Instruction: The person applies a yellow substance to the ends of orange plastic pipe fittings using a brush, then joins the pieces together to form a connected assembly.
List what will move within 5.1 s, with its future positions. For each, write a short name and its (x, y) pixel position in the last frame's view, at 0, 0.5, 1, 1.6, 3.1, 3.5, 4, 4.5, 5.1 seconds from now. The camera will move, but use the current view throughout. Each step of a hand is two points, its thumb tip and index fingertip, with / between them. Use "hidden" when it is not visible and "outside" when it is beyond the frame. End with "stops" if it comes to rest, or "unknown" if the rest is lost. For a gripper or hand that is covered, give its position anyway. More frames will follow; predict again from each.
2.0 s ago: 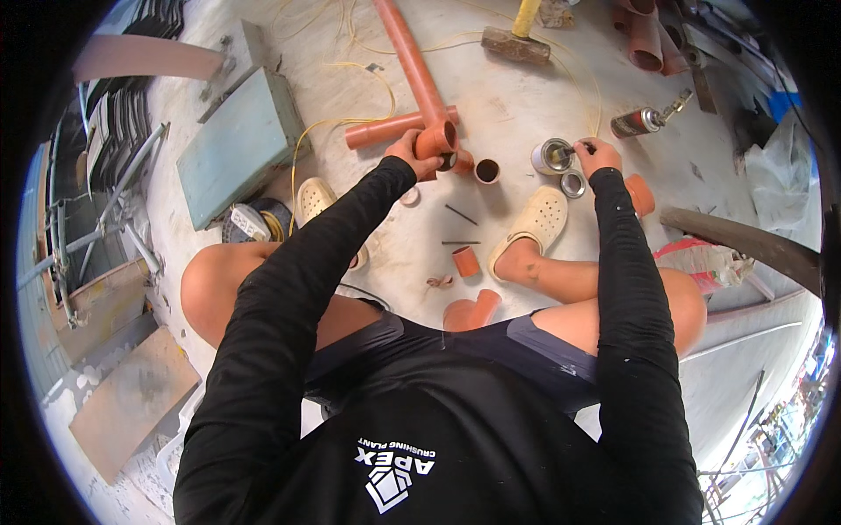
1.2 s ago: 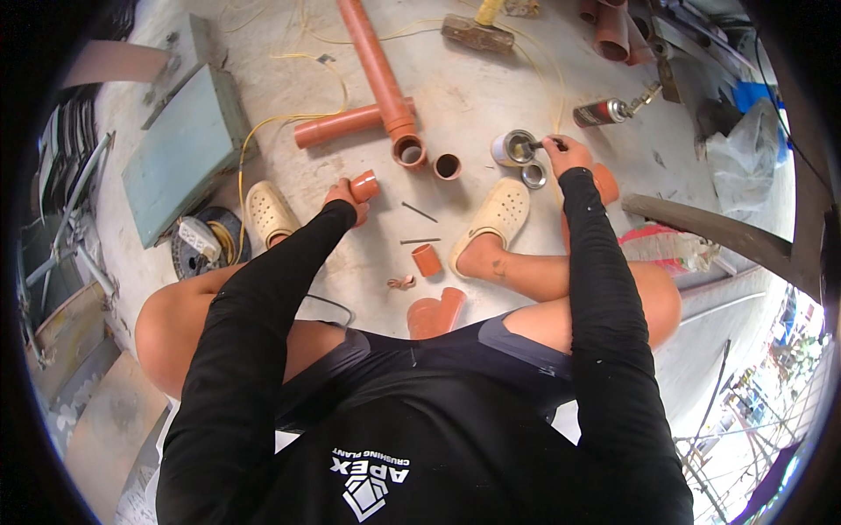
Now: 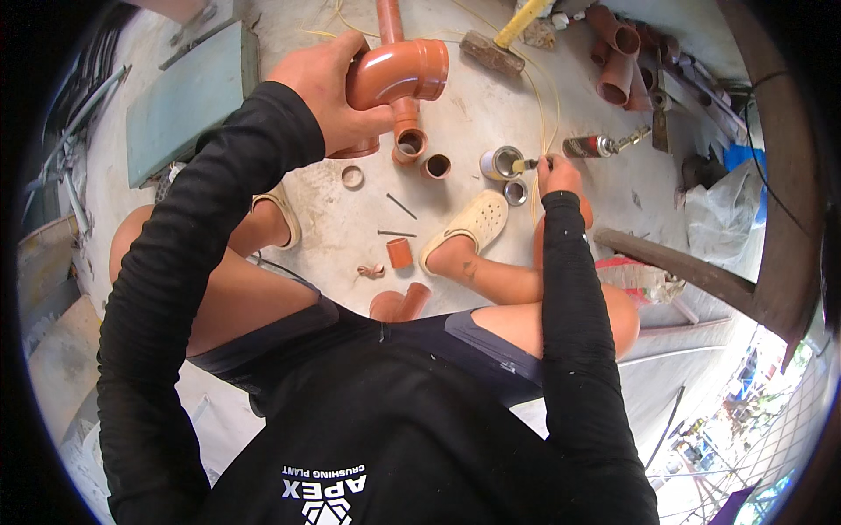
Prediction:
small orange elbow pipe fitting: (388, 75) (373, 64) (386, 87) (471, 75) (455, 54) (455, 43) (455, 52) (458, 56) (462, 59)
paintbrush with dark handle: (531, 164) (520, 162) (518, 164) (506, 164) hidden hidden (517, 165) (519, 161) (509, 165)
left hand: (379, 109)/(363, 57) (380, 101)/(339, 61) (374, 120)/(362, 68) (457, 106)/(448, 49) (437, 87)/(427, 30) (437, 78)/(424, 20) (433, 84)/(421, 30) (436, 83)/(424, 34) (439, 86)/(427, 38)
right hand: (541, 158)/(546, 159) (520, 163)/(525, 159) (521, 157)/(519, 166) (501, 166)/(505, 165) (501, 150)/(508, 153) (508, 153)/(511, 154) (524, 154)/(519, 157) (518, 154)/(521, 158) (511, 159)/(514, 164)

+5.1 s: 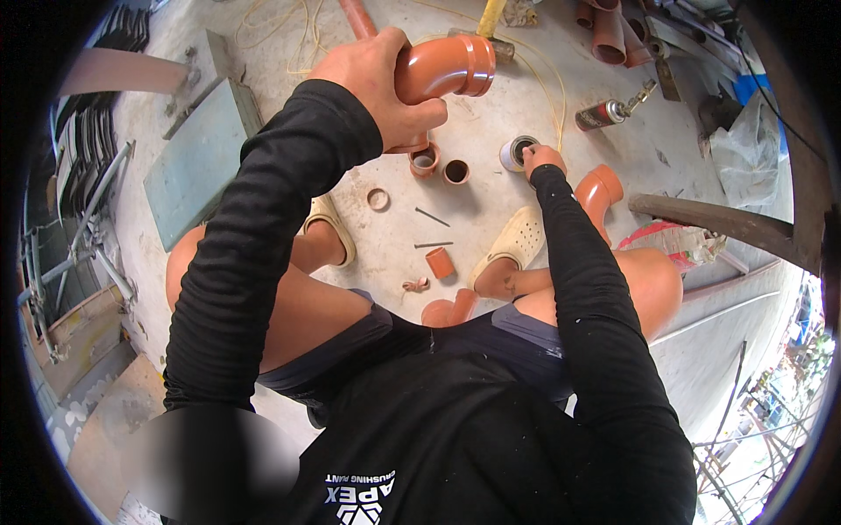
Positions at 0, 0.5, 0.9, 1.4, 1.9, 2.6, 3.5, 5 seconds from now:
small orange elbow pipe fitting: (438, 70) (437, 65) (442, 65) (443, 69) (443, 70) (451, 68) (450, 76) (456, 117)
paintbrush with dark handle: (527, 152) (537, 141) (544, 139) (538, 147) (532, 155) (553, 149) (547, 166) (552, 165)
left hand: (423, 104)/(398, 58) (424, 100)/(399, 50) (427, 102)/(403, 51) (430, 104)/(404, 52) (439, 102)/(397, 68) (443, 96)/(405, 65) (435, 110)/(406, 66) (468, 134)/(432, 102)
right hand: (527, 146)/(531, 150) (552, 125)/(558, 130) (558, 120)/(566, 125) (533, 140)/(538, 143) (530, 148)/(533, 149) (566, 134)/(572, 140) (547, 171)/(547, 163) (578, 158)/(571, 173)

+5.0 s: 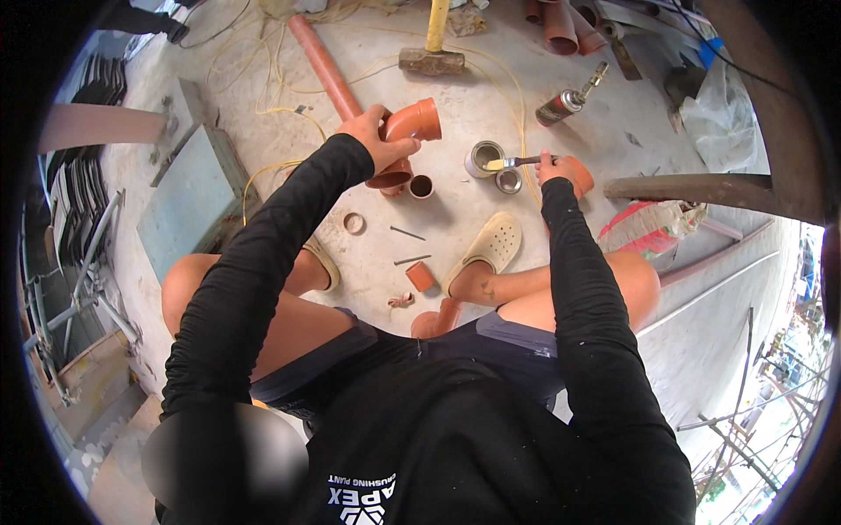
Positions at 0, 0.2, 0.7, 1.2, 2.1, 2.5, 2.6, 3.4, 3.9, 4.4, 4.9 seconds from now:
small orange elbow pipe fitting: (403, 130) (405, 129) (437, 119) (411, 138) (366, 74) (362, 64) (353, 59) (323, 49) (360, 69) (388, 100) (384, 121)
paintbrush with dark handle: (518, 161) (527, 157) (569, 125) (526, 108) (490, 93) (494, 90) (488, 110) (489, 107) (508, 71) (529, 83) (530, 106)
left hand: (415, 144)/(382, 120) (415, 146)/(383, 122) (444, 142)/(424, 104) (415, 145)/(403, 126) (389, 95)/(333, 37) (385, 99)/(327, 28) (384, 92)/(319, 25) (352, 61)/(282, 33) (357, 88)/(338, 36) (396, 130)/(383, 68) (377, 139)/(384, 102)
right hand: (542, 149)/(539, 166) (553, 146)/(549, 162) (631, 141)/(610, 142) (582, 123)/(564, 111) (596, 94)/(561, 92) (599, 165)/(585, 124) (576, 204)/(572, 145) (592, 176)/(582, 129) (605, 95)/(570, 90) (635, 102)/(605, 92) (631, 109)/(604, 102)

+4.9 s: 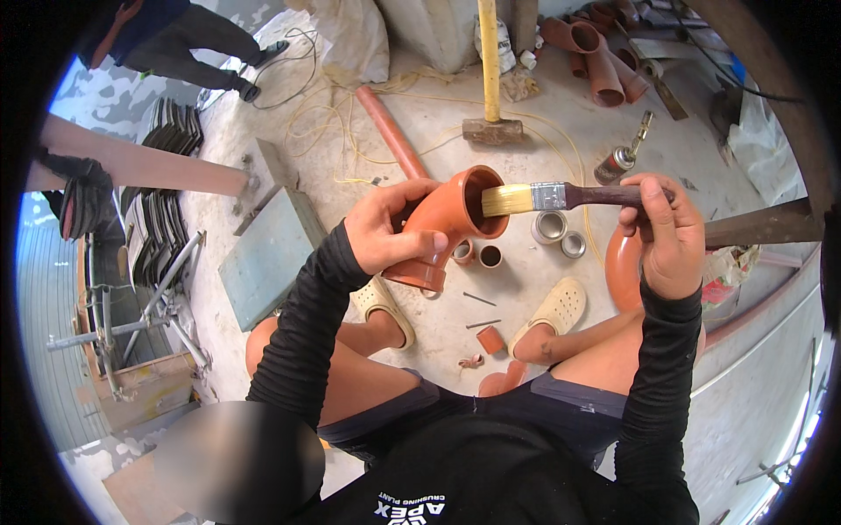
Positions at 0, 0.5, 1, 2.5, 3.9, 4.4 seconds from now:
small orange elbow pipe fitting: (447, 219) (436, 276) (444, 275) (425, 187) (430, 215) (422, 292)
paintbrush with dark handle: (570, 197) (566, 218) (569, 231) (551, 198) (599, 160) (589, 138)
left hand: (441, 240)/(447, 198) (416, 271)/(454, 255) (412, 249)/(453, 279) (439, 192)/(387, 183) (432, 238)/(412, 203) (425, 306)/(411, 290)
right hand: (660, 185)/(636, 181) (657, 209)/(634, 199) (651, 243)/(636, 220) (650, 196)/(619, 193) (681, 193)/(657, 177) (667, 164)/(643, 154)

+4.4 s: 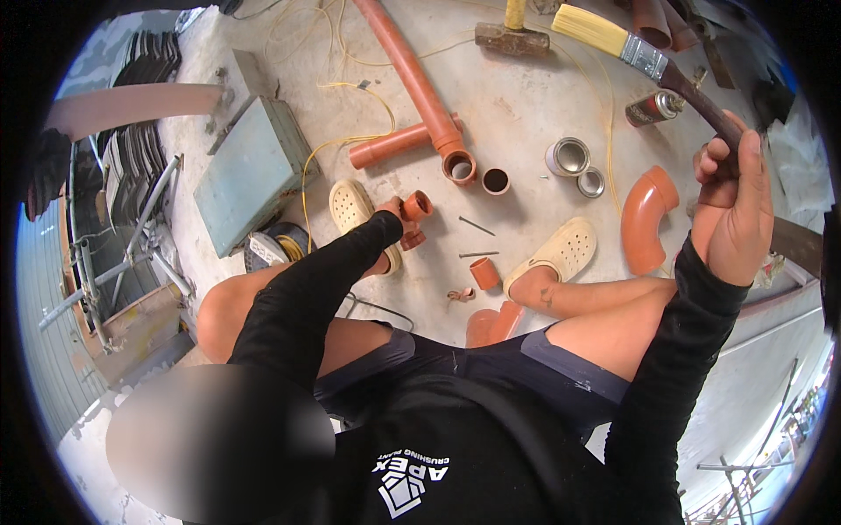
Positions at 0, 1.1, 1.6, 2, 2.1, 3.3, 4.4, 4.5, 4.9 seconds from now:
small orange elbow pipe fitting: (411, 214) (413, 232) stops
paintbrush with dark handle: (660, 70) (609, 151) (582, 162) (597, 159) (603, 159) (638, 152) (685, 157) stops
short straight orange pipe: (495, 181) (495, 181) (514, 201) (481, 193) (489, 198) (527, 166) (618, 150) (623, 151) (646, 167)
left hand: (415, 228)/(401, 207) (514, 187)/(484, 182) (520, 211)/(493, 191) (479, 157)/(485, 178) (495, 165)/(485, 177) (538, 155)/(501, 135) (567, 89)/(553, 104) (571, 97)/(554, 103) (577, 136)/(571, 95)
right hand: (755, 146)/(724, 117) (630, 146)/(630, 150) (584, 158)/(589, 155) (619, 152)/(618, 160) (627, 156)/(623, 167) (682, 156)/(673, 167) (739, 175)/(724, 169) stops

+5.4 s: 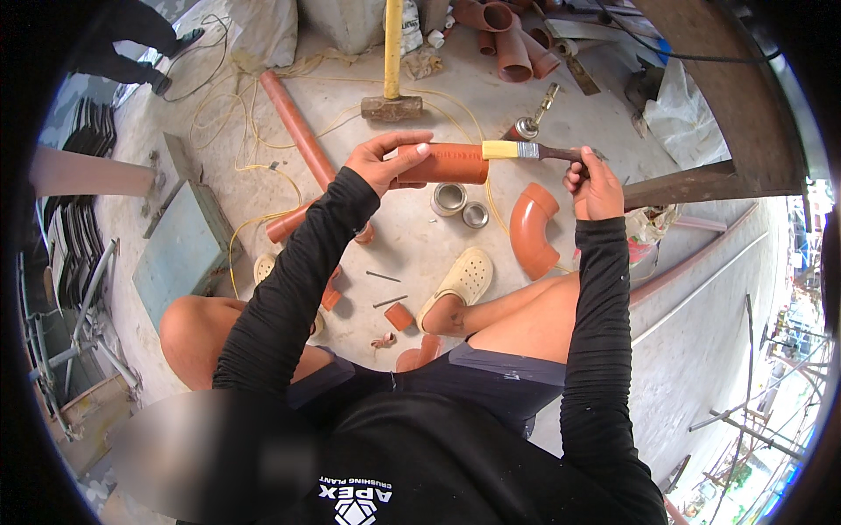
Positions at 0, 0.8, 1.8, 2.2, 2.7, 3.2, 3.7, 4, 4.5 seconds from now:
paintbrush with dark handle: (540, 151) (542, 150) (550, 141) (543, 146) (544, 144) (553, 139) (545, 146) (553, 140) (540, 140)
short straight orange pipe: (443, 163) (449, 153) (447, 147) (443, 141) (446, 150) (446, 150) (446, 132) stops
left hand: (425, 151)/(424, 137) (432, 160)/(429, 134) (423, 143)/(418, 124) (416, 138)/(412, 119) (418, 168)/(420, 128) (417, 158)/(415, 123) (415, 155)/(411, 107) (416, 154)/(413, 109) (416, 142)/(411, 108)
right hand: (587, 150)/(577, 153) (590, 149)/(579, 152) (610, 153)/(593, 143) (602, 155)/(584, 144) (601, 151)/(583, 143) (607, 154)/(588, 144) (594, 154)/(575, 150) stops

